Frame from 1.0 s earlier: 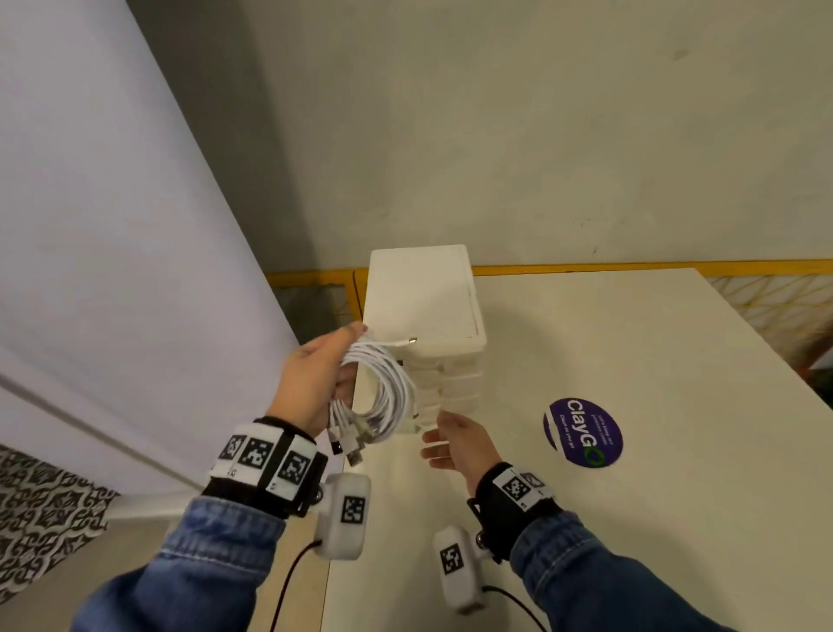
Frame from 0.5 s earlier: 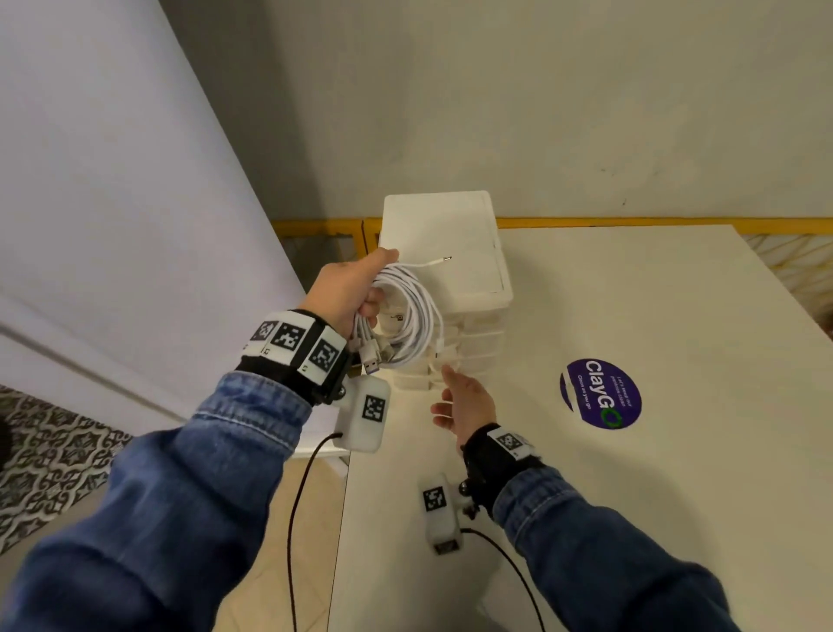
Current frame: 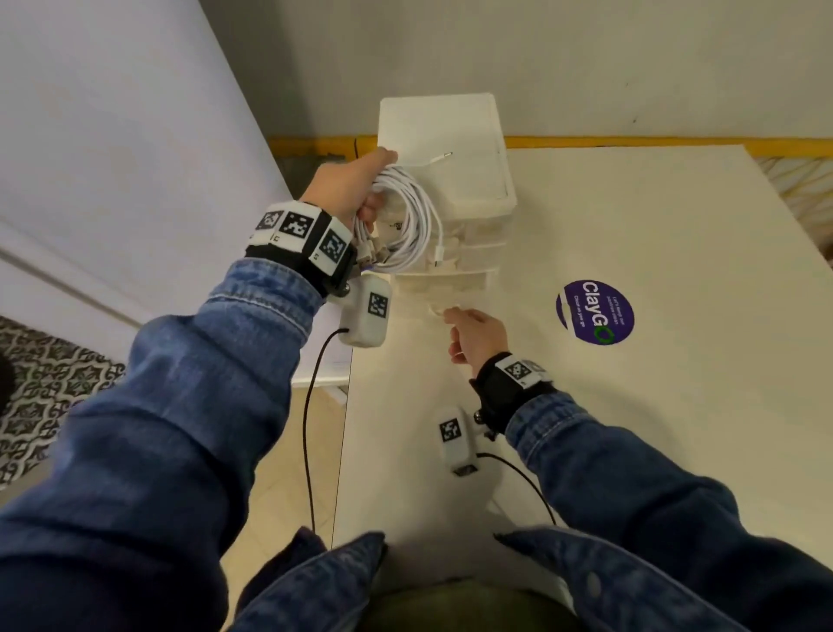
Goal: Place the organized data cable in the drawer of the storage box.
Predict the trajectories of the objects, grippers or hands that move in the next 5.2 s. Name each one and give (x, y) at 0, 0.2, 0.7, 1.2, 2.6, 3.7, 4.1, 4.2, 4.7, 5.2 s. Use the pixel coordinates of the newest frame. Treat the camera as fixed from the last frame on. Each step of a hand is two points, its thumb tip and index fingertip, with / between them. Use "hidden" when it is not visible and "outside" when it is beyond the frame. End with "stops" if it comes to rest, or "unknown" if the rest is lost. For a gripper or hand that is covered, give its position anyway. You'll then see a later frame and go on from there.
coiled white data cable: (400, 219) (401, 220) (406, 231) (451, 313) (446, 306) (438, 304) stops
translucent plastic drawer: (440, 289) (443, 306) (444, 314) stops
left hand: (397, 154)/(387, 176) (398, 155)/(388, 178) (408, 153)/(399, 177) (447, 241)/(438, 282) (420, 277)/(415, 279) (413, 284)/(405, 293) (449, 333)/(415, 281) (444, 331)/(412, 283) (429, 322)/(412, 281) (441, 314)/(415, 267)
right hand: (445, 312)/(445, 325) (449, 341)/(448, 351) (469, 340)/(463, 383) (476, 280)/(488, 249) (462, 304)/(472, 277) (441, 325)/(464, 272) (447, 323)/(466, 270) (449, 327)/(466, 265) (447, 324)/(459, 265) (443, 324)/(448, 273)

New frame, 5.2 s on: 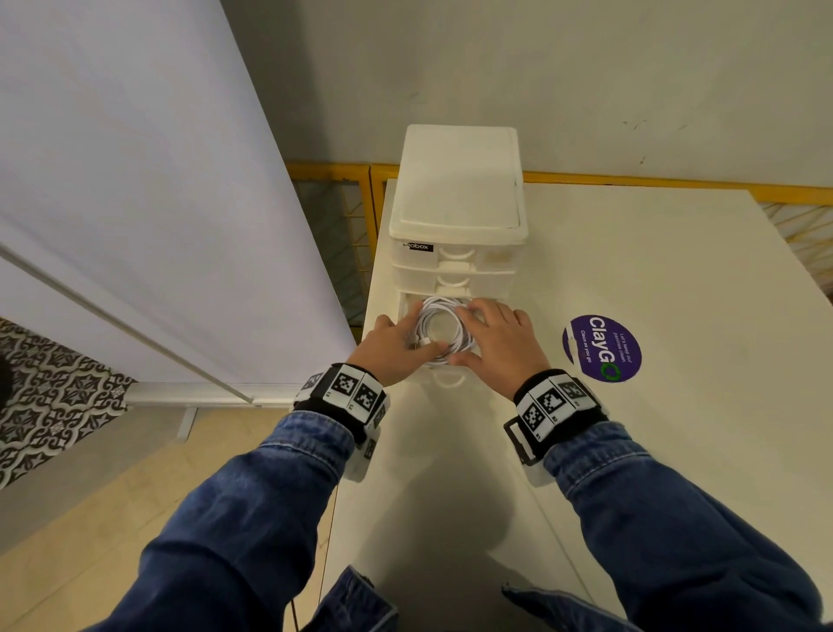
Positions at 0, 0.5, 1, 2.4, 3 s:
translucent plastic drawer: (449, 340) (449, 340) (449, 340) (449, 313) (449, 320)
left hand: (447, 343)/(423, 295) (437, 324)/(424, 291) (425, 325)/(408, 295) (433, 217)/(408, 211) (432, 217)/(408, 208)
right hand: (448, 354)/(455, 302) (445, 349)/(466, 298) (450, 334)/(471, 303) (452, 305)/(495, 265) (457, 309)/(503, 272)

